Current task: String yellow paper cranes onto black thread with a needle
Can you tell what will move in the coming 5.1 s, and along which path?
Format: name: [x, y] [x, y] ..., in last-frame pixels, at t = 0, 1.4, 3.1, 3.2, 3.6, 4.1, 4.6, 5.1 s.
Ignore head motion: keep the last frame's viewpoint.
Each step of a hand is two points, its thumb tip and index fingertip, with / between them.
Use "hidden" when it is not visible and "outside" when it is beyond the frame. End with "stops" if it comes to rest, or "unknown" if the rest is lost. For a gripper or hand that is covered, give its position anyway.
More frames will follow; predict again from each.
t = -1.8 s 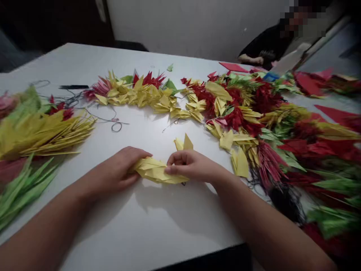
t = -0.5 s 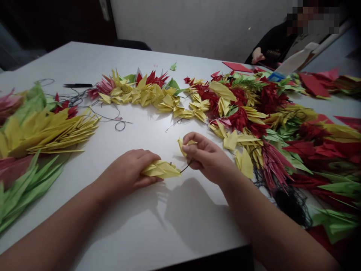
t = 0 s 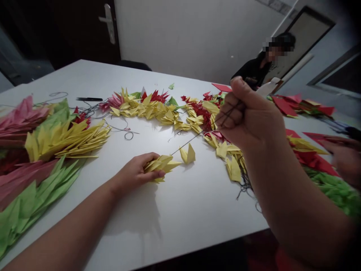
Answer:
bunch of strung yellow paper cranes: [160, 165] [159, 166] [154, 152] [151, 152] [140, 150] [140, 159] [144, 176] [130, 172]
single yellow paper crane: [188, 155] [188, 155] [188, 155] [188, 155] [188, 155] [188, 155] [188, 155] [185, 148]
black thread: [193, 139] [174, 153] [152, 126] [147, 124] [148, 124] [183, 137] [170, 176] [170, 176]
left hand: [165, 172]/[162, 168] [165, 174]/[161, 171] [158, 158]/[158, 140] unknown
right hand: [224, 80]/[239, 90] [166, 148]/[182, 154] [149, 101]/[159, 117] [143, 101]/[149, 117] [152, 115]/[155, 125] [214, 121]/[218, 132] [208, 151]/[205, 147] [187, 151]/[189, 152]

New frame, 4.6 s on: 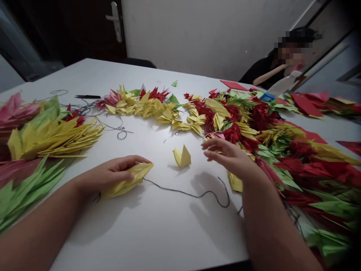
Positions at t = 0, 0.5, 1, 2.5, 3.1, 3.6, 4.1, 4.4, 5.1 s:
bunch of strung yellow paper cranes: [127, 181] [103, 176] stops
single yellow paper crane: [182, 157] [179, 150] [150, 160] [145, 156] [136, 147] [133, 147] [133, 146] [134, 146] [136, 139]
metal needle: [166, 140] [166, 140] hidden hidden [146, 156] [141, 157] [144, 155] [143, 156] [149, 150]
left hand: [137, 175]/[150, 165] [128, 166]/[137, 149] [145, 167]/[145, 166] [139, 155]/[135, 159] [133, 139]/[126, 145] [130, 139]/[125, 146] [131, 139]/[125, 145] [131, 139]/[125, 146] [135, 149]/[131, 152]
right hand: [203, 156]/[201, 151] [180, 154]/[183, 155] [148, 163]/[154, 164] [163, 134]/[162, 134] [155, 161]/[156, 161] [151, 162]/[147, 164] [154, 159]/[150, 161] [153, 160]/[149, 162] [153, 154]/[158, 160]

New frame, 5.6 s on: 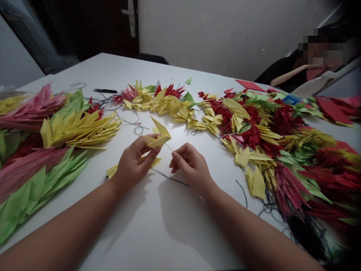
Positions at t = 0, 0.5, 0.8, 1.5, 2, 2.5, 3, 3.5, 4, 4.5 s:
left hand: [159, 149]/[157, 149] [158, 149]/[156, 147] [155, 145]/[147, 149] [157, 145]/[148, 148] [160, 149]/[155, 148] [162, 150]/[157, 149] [162, 149]/[155, 151] [163, 147]/[155, 150] stops

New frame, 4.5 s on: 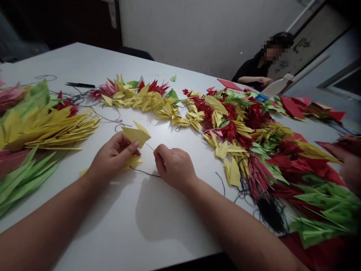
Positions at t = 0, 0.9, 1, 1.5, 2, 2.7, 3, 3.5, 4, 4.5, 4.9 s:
single yellow paper crane: [137, 135] [146, 145] [146, 145] [148, 144] [143, 137] [146, 144] [150, 144] [222, 107] [214, 127] [212, 128] [166, 127]
black thread: [155, 175] [155, 175] [155, 175] [155, 175] [155, 175] [155, 175] [155, 175] [155, 175] [163, 177] [160, 177] [148, 188]
metal needle: [150, 147] [158, 152] [158, 151] hidden hidden hidden hidden hidden [201, 135] [199, 136] [155, 143]
left hand: [143, 142]/[134, 146] [138, 157]/[143, 158] [138, 157]/[143, 158] [141, 157]/[144, 158] [143, 145]/[134, 149] [145, 148]/[140, 152] [147, 152]/[145, 155] [127, 142]/[131, 138] [213, 193]/[201, 178] [169, 154]/[168, 160] [150, 148]/[148, 139]
right hand: [158, 154]/[157, 159] [160, 153]/[157, 156] [160, 153]/[157, 156] [157, 153]/[157, 157] [148, 155]/[151, 153] [143, 156]/[147, 150] [144, 155]/[148, 152] [217, 115]/[221, 115] [212, 129]/[215, 132] [208, 131]/[211, 134] [164, 133]/[168, 134]

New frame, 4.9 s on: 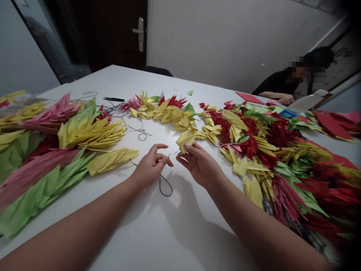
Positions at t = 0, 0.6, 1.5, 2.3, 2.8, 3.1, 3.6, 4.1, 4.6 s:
single yellow paper crane: [187, 139] [181, 146] [185, 144] [182, 144] [180, 146] [178, 146] [178, 146] [177, 147] [175, 148]
black thread: [165, 194] [164, 188] [166, 183] stops
metal needle: [175, 153] [172, 159] [175, 157] [174, 155] [175, 157] [173, 158] [173, 160] [172, 160] [175, 156]
left hand: [171, 156]/[168, 148] [169, 156]/[168, 152] [171, 159]/[169, 163] [171, 155]/[168, 159] [172, 158]/[170, 162] [172, 159]/[171, 162] [170, 160]/[172, 156] [176, 164]/[171, 158] [174, 160]/[164, 156]
right hand: [185, 144]/[187, 145] [180, 149]/[180, 148] [183, 147]/[184, 147] [182, 145]/[185, 148] [179, 146]/[183, 149] [179, 147]/[180, 150] [178, 147]/[179, 151] [177, 147]/[178, 151] [174, 149]/[176, 153]

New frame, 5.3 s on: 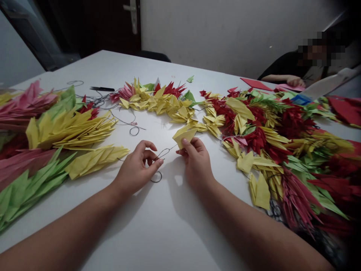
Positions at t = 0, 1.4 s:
black thread: [160, 172] [166, 166]
left hand: [163, 160]/[154, 152] [165, 172]/[168, 167]

